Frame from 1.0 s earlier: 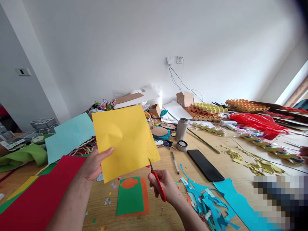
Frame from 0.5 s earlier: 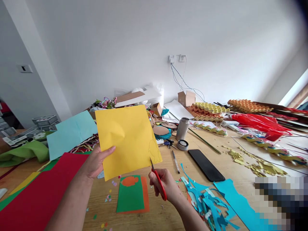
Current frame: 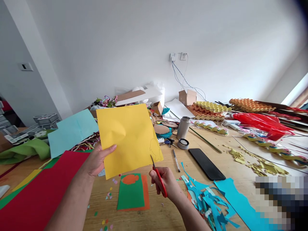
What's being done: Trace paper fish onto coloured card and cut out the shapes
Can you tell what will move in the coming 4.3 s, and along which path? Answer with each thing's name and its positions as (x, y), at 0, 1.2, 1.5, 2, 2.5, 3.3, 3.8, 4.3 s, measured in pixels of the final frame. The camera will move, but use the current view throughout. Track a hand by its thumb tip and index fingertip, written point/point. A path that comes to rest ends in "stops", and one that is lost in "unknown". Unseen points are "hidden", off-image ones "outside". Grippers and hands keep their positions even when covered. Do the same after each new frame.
left hand: (118, 146)/(119, 136) (118, 145)/(119, 135) (119, 146)/(120, 137) (119, 146)/(121, 138) (119, 147)/(122, 140) (120, 147)/(122, 139) (121, 148)/(124, 140) (122, 148)/(124, 141)
right hand: (146, 171)/(154, 183) (149, 170)/(153, 185) (149, 170)/(152, 186) (152, 169)/(152, 188) (153, 168)/(152, 189) (149, 169)/(153, 186) (150, 167)/(152, 185) (149, 167)/(153, 184)

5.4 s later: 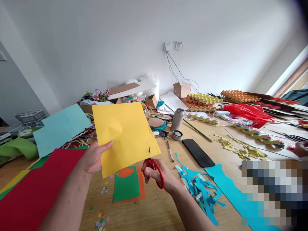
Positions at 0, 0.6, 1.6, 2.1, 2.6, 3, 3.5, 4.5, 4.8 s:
large yellow card sheet: (124, 138) (125, 137) (127, 139) (128, 139) (126, 137) (126, 137) (126, 138) (129, 140) (130, 141)
left hand: (116, 142)/(118, 135) (116, 143)/(118, 136) (117, 143)/(119, 137) (118, 143)/(120, 138) (117, 143)/(119, 135) (118, 143)/(118, 133) (119, 143)/(120, 136) stops
right hand: (144, 169)/(146, 174) (145, 165)/(148, 176) (142, 166)/(148, 173) (146, 160)/(146, 174) (144, 161)/(147, 175) (146, 158)/(146, 174) (148, 158)/(145, 173) (151, 155)/(143, 171) (152, 155)/(142, 172)

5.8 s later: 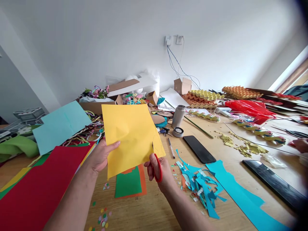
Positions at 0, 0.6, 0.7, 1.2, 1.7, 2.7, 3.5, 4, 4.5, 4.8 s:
large yellow card sheet: (131, 139) (125, 135) (124, 135) (126, 134) (130, 137) stops
red-handled scissors: (157, 162) (152, 166) (151, 166) (151, 166) (154, 168) (156, 165) (158, 164) (158, 162) stops
left hand: (124, 142)/(125, 136) (115, 140)/(118, 134) (115, 139)/(117, 133) (117, 139)/(117, 131) (121, 141)/(123, 134) stops
right hand: (149, 153)/(145, 169) (143, 157)/(141, 171) (142, 158)/(141, 171) (140, 159)/(144, 169) (138, 165)/(142, 161) (139, 162)/(146, 167) (142, 162)/(148, 168) (152, 151)/(143, 166) (155, 149)/(149, 171) (152, 149)/(152, 171)

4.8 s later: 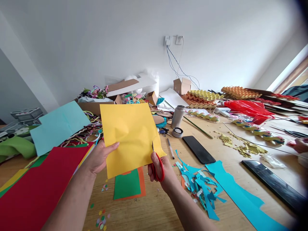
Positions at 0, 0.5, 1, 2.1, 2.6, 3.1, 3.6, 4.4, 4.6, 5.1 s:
large yellow card sheet: (129, 139) (131, 139) (132, 140) (133, 141) (134, 142) (135, 142) (134, 142) (134, 141) (133, 141) (123, 137)
red-handled scissors: (158, 162) (158, 162) (158, 161) (158, 160) (159, 160) (159, 159) (159, 159) (160, 159) (159, 159) (172, 179)
left hand: (122, 143)/(123, 135) (123, 143)/(125, 135) (125, 144)/(125, 135) (125, 145)/(126, 137) (126, 145)/(127, 137) (126, 145)/(127, 138) (126, 146)/(128, 139) (126, 145)/(127, 138) (125, 144)/(126, 136) (113, 142)/(118, 134)
right hand: (151, 150)/(151, 173) (152, 151)/(151, 171) (151, 150)/(152, 174) (148, 153)/(150, 161) (149, 152)/(150, 157) (150, 152)/(152, 156) (151, 151)/(152, 156) (151, 150)/(151, 154) (152, 150)/(150, 157) (161, 181)/(167, 187)

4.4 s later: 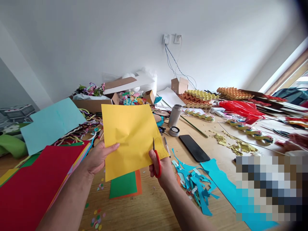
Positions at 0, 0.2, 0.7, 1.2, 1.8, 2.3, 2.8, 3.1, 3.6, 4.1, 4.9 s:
large yellow card sheet: (131, 140) (130, 140) (120, 136) (122, 141) (127, 145) stops
red-handled scissors: (156, 158) (156, 158) (168, 177) (217, 171) (192, 167) (189, 168) (186, 167) (186, 167) (186, 167) (184, 167) (182, 167)
left hand: (122, 144)/(124, 137) (121, 143)/(123, 135) (109, 140)/(114, 133) (110, 147)/(117, 139) (111, 151)/(118, 144) stops
right hand: (148, 148)/(148, 153) (149, 149)/(147, 155) (158, 179)/(163, 185) (199, 183)/(218, 179) (181, 181)/(198, 175) (179, 184)/(196, 174) (177, 184)/(193, 173) (178, 184)/(194, 172) (177, 184)/(193, 173) (173, 184)/(191, 171) (170, 181)/(192, 169)

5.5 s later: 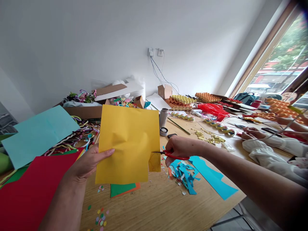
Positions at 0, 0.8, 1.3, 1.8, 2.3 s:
large yellow card sheet: (128, 144) (124, 143) (120, 139) (115, 137) (105, 128)
red-handled scissors: (170, 154) (173, 154) (165, 165) (162, 157) (161, 137)
small yellow card piece with traced fish: hidden hidden hidden (147, 148) (144, 135)
left hand: (116, 150)/(120, 145) (114, 149)/(117, 143) (109, 146)/(111, 136) (105, 144)/(108, 136) (94, 134)/(96, 128)
right hand: (166, 161)/(176, 158) (168, 165)/(180, 157) (155, 160)/(158, 157) (150, 153)/(155, 151) (149, 138)/(153, 135)

